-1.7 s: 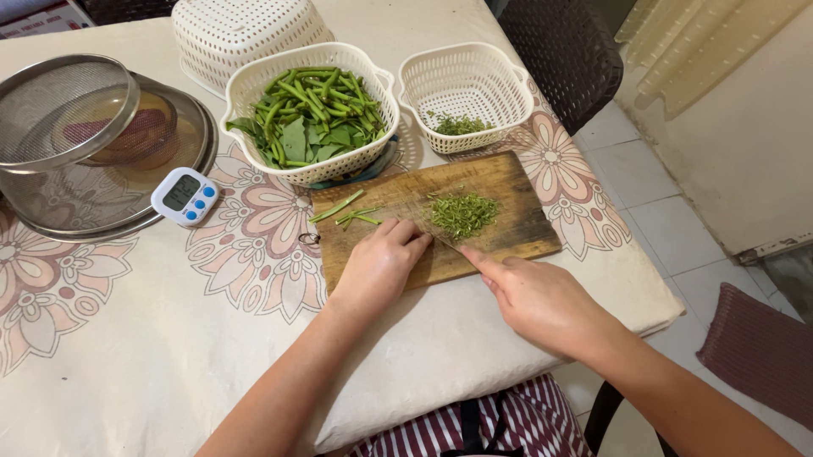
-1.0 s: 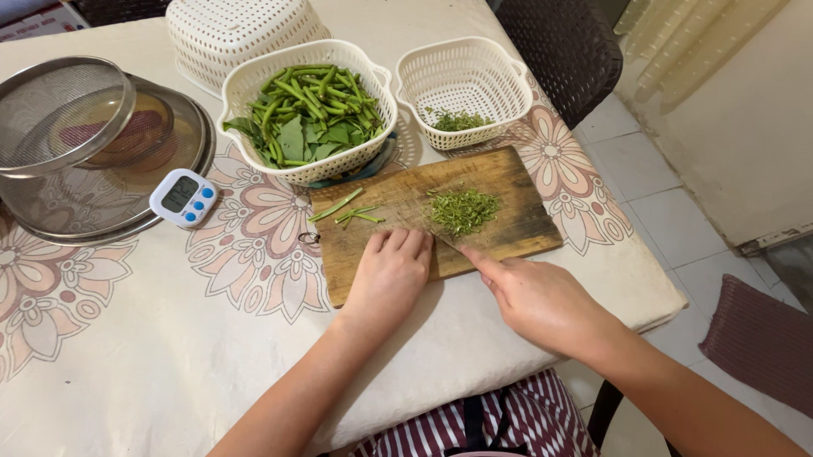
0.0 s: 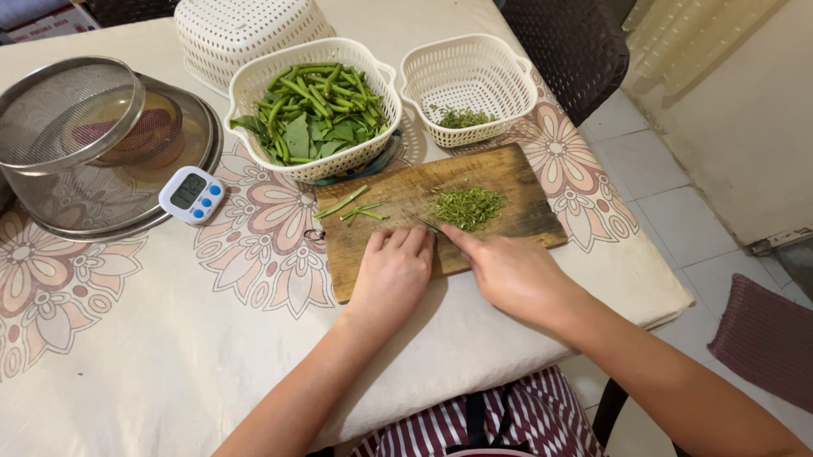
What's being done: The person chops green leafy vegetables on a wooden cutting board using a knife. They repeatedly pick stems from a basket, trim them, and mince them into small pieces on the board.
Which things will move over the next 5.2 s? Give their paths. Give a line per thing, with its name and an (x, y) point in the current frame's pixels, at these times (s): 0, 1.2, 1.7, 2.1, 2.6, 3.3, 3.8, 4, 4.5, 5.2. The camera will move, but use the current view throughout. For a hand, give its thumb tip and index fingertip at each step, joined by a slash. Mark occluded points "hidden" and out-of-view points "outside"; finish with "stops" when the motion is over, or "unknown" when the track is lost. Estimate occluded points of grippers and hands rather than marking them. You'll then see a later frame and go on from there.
small knife with teal handle: (440, 228) (436, 231) (443, 239) (456, 249) (450, 244) (456, 239) (467, 246) stops
right hand: (470, 257)/(447, 226) (477, 262)/(448, 227) (483, 273)/(454, 235) (490, 284)/(466, 249) (479, 275)/(459, 240) (486, 272)/(464, 236) (495, 280)/(473, 243) (492, 278)/(469, 244) (498, 281)/(476, 247) (492, 278)/(470, 245)

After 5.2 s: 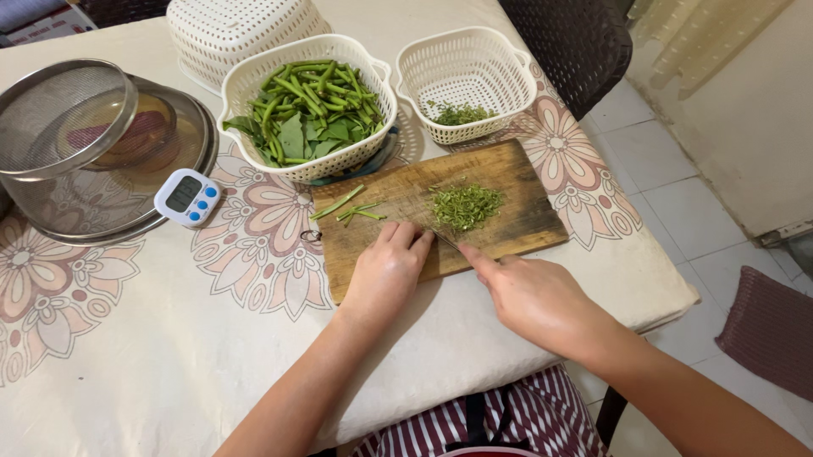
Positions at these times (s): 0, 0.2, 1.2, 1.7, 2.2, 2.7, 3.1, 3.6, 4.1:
small knife with teal handle: (457, 245) (437, 229) (455, 248) (457, 251) (446, 237) (434, 234) (441, 241) (451, 252) (462, 238)
right hand: (488, 278)/(467, 244) (479, 263)/(450, 227) (484, 281)/(462, 245) (484, 282)/(462, 245) (471, 266)/(454, 234) (465, 263)/(444, 232) (469, 273)/(450, 239) (478, 283)/(457, 249) (487, 268)/(472, 238)

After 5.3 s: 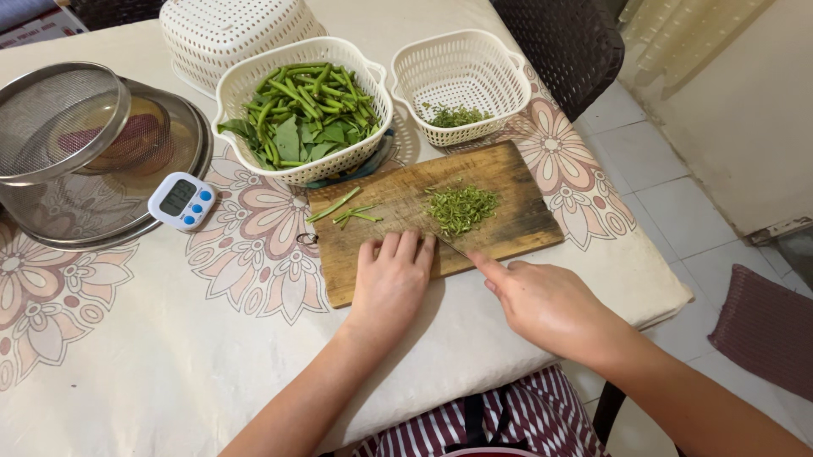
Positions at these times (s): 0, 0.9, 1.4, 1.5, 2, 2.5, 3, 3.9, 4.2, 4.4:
small knife with teal handle: (465, 254) (439, 239) (452, 247) (439, 239) (456, 254) (447, 248) (431, 235) (446, 250) (434, 241) (426, 234)
right hand: (494, 286)/(476, 253) (480, 271)/(449, 234) (486, 281)/(464, 247) (481, 273)/(449, 234) (487, 286)/(464, 251) (476, 278)/(459, 246) (472, 269)/(442, 231) (473, 279)/(456, 248) (471, 273)/(444, 237) (463, 266)/(438, 232)

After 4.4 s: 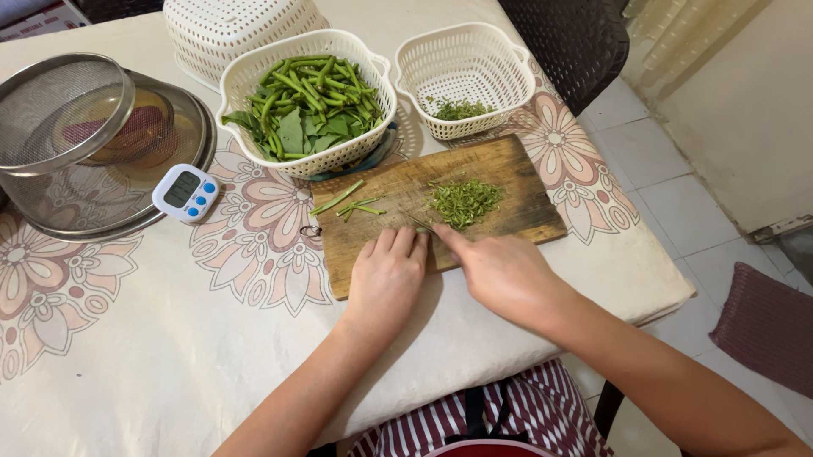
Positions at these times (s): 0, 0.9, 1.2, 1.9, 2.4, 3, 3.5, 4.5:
small knife with teal handle: (431, 227) (457, 249) (431, 232) (427, 231) (479, 264) (471, 249) (450, 234) (459, 240)
right hand: (468, 259)/(442, 225) (485, 282)/(463, 245) (474, 268)/(445, 229) (468, 268)/(439, 226) (502, 287)/(477, 258) (493, 277)/(481, 246) (489, 270)/(457, 227) (483, 267)/(468, 238)

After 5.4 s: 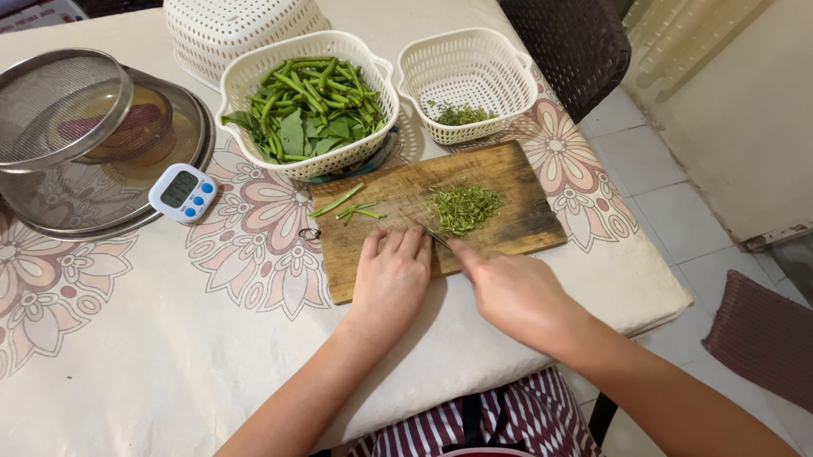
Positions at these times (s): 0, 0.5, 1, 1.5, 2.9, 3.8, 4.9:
small knife with teal handle: (446, 241) (461, 253) (449, 238) (434, 233) (448, 244) (437, 230) (460, 252)
left hand: (418, 265)/(423, 233) (417, 264)/(423, 234) (414, 265)/(420, 234) (419, 263)/(422, 235) (420, 263)/(422, 234) (418, 266)/(425, 234) (421, 274)/(423, 254)
right hand: (478, 275)/(459, 243) (484, 283)/(470, 252) (474, 269)/(459, 238) (476, 269)/(447, 230) (485, 275)/(457, 238) (463, 255)/(447, 227) (480, 280)/(474, 258)

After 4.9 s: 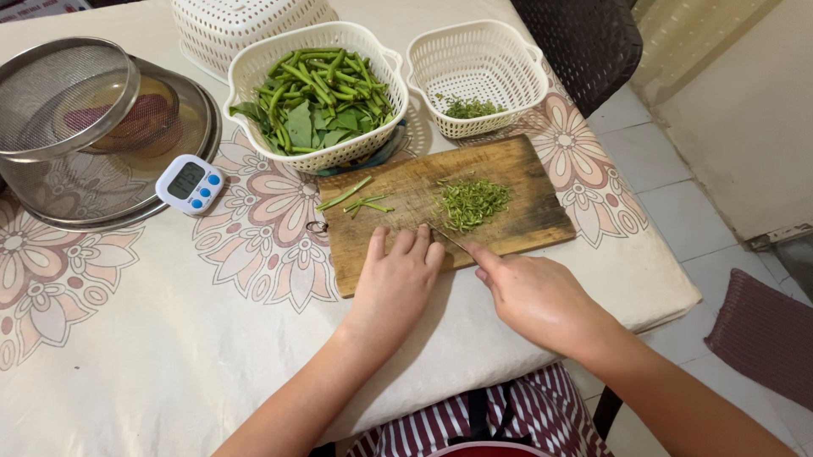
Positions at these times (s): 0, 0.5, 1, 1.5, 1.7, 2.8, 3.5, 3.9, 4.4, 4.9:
small knife with teal handle: (464, 248) (434, 228) (446, 241) (486, 234) (515, 226) (535, 222) (462, 262) (484, 242) (487, 255) (482, 255)
long green stem: (346, 193) (346, 193) (346, 193) (346, 193) (346, 193) (346, 193) (356, 192) (389, 209) (434, 233) hidden
left hand: (425, 269)/(427, 249) (425, 271)/(428, 243) (425, 271)/(426, 251) (439, 242)/(432, 234) (446, 218)/(445, 205) (473, 213)/(466, 201) (348, 194)/(348, 192) (402, 245)/(408, 232) (417, 252)/(429, 230) (424, 262)/(428, 234)
right hand: (484, 275)/(478, 253) (471, 259)/(445, 223) (471, 268)/(458, 240) (498, 252)/(490, 233) (524, 243)/(521, 220) (544, 241)/(543, 218) (475, 278)/(466, 254) (493, 262)/(485, 236) (502, 274)/(489, 242) (501, 277)/(487, 247)

